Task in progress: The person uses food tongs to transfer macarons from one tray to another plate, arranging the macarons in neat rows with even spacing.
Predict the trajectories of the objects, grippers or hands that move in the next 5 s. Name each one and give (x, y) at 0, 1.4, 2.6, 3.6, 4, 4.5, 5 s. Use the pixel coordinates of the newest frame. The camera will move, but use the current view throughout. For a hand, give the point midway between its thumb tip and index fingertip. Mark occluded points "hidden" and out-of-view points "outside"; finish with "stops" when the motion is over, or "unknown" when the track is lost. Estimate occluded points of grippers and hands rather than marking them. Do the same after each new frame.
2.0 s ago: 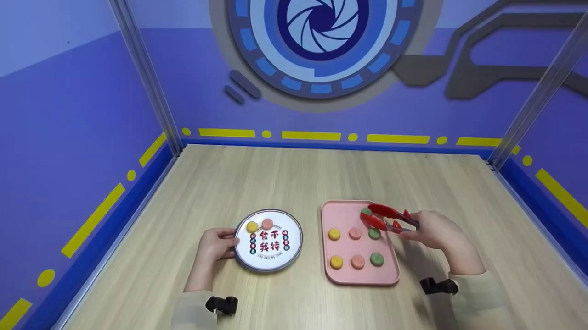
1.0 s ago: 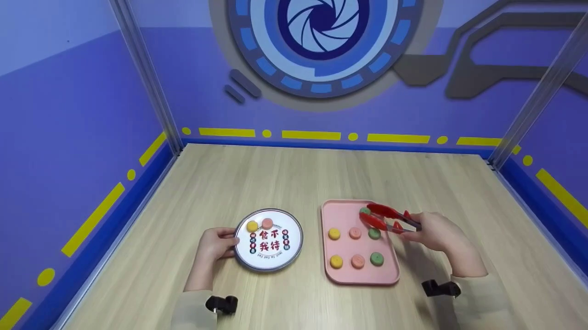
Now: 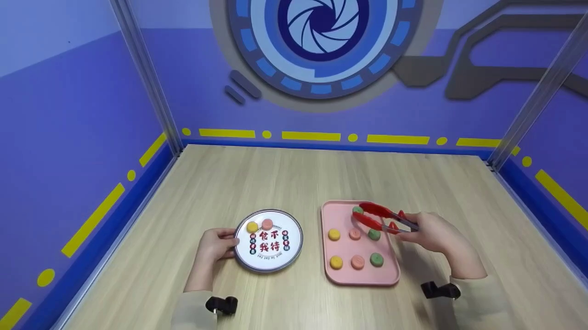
red food tongs: (385, 219) (361, 219) (330, 222) (313, 223) stops
green macaron: (358, 211) (331, 212) (301, 217) (286, 221) stops
right hand: (399, 235) (377, 234) (346, 234) (332, 237) stops

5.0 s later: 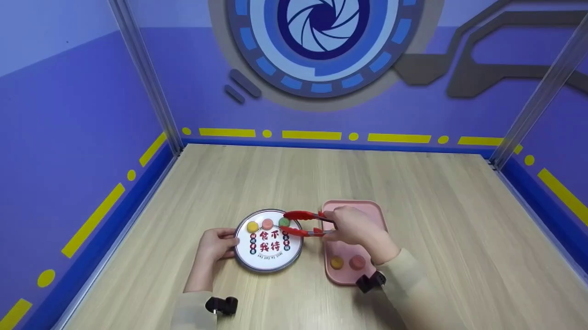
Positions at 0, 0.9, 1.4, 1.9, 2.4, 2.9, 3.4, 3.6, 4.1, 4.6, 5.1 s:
red food tongs: (310, 225) (310, 225) (313, 225) (321, 225) (336, 226) (352, 230) (364, 235) stops
right hand: (330, 238) (331, 237) (332, 237) (338, 238) (351, 235) (369, 237) (380, 242) stops

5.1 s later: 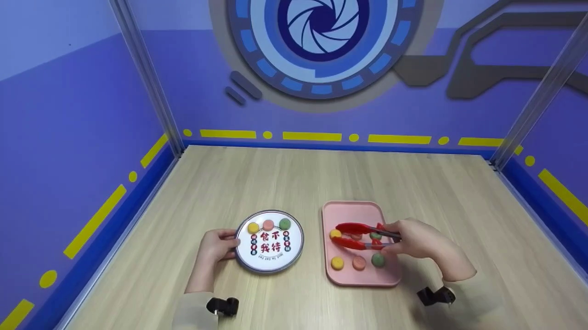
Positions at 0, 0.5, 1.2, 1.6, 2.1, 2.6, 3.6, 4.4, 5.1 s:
red food tongs: (366, 237) (366, 236) (364, 233) (358, 232) (348, 230) (339, 231) (316, 234) (293, 236) (283, 236)
yellow macaron: (335, 234) (334, 233) (332, 228) (325, 228) (316, 227) (307, 228) (284, 233) (263, 235) (254, 236)
right hand: (383, 243) (382, 243) (381, 241) (377, 240) (368, 241) (358, 242) (335, 247) (312, 242) (300, 241)

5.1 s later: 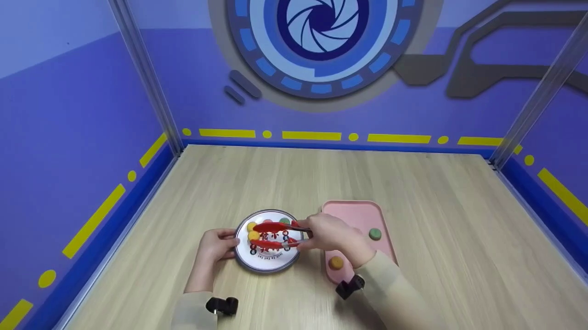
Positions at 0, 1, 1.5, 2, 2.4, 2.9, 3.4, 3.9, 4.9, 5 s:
red food tongs: (282, 236) (279, 237) (280, 237) (282, 237) (287, 236) (299, 233) (312, 232) (327, 231) (362, 233) (364, 234)
right hand: (300, 241) (296, 241) (297, 242) (300, 241) (306, 240) (317, 241) (331, 243) (345, 242) (379, 242) (380, 242)

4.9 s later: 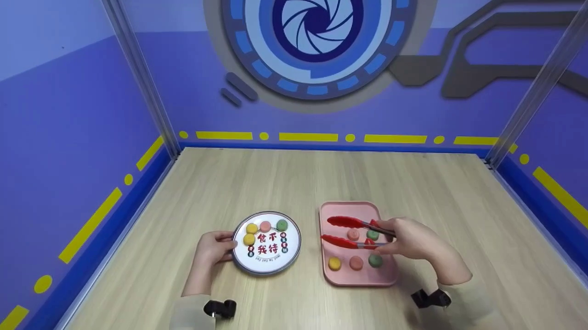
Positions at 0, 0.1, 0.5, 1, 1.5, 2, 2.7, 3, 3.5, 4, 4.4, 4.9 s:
red food tongs: (359, 234) (361, 235) (369, 234) (380, 236) (384, 237) (383, 237) (383, 236) (382, 236) (379, 235) (373, 234) (363, 234) (353, 232)
pink macaron: (353, 235) (353, 235) (353, 235) (353, 235) (353, 235) (353, 235) (352, 234) (351, 233) (348, 230) (341, 230) (331, 229) (321, 230)
right hand: (376, 242) (378, 242) (385, 243) (395, 246) (400, 250) (399, 249) (399, 248) (397, 247) (394, 245) (388, 242) (380, 240) (371, 240)

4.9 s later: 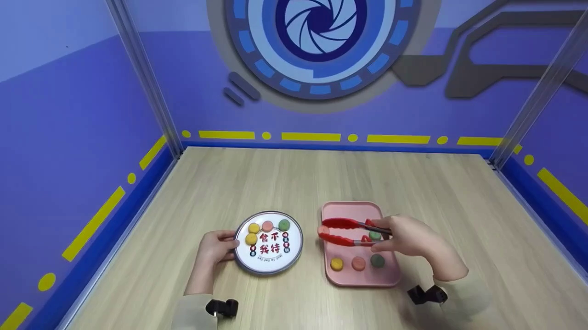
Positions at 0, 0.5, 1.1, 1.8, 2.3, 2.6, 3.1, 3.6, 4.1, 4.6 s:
red food tongs: (356, 233) (345, 233) (332, 233) (313, 233) (301, 235) stops
pink macaron: (323, 230) (313, 231) (299, 231) (283, 232) (272, 234) stops
right hand: (373, 241) (364, 241) (351, 247) (332, 245) (322, 244) (317, 241) stops

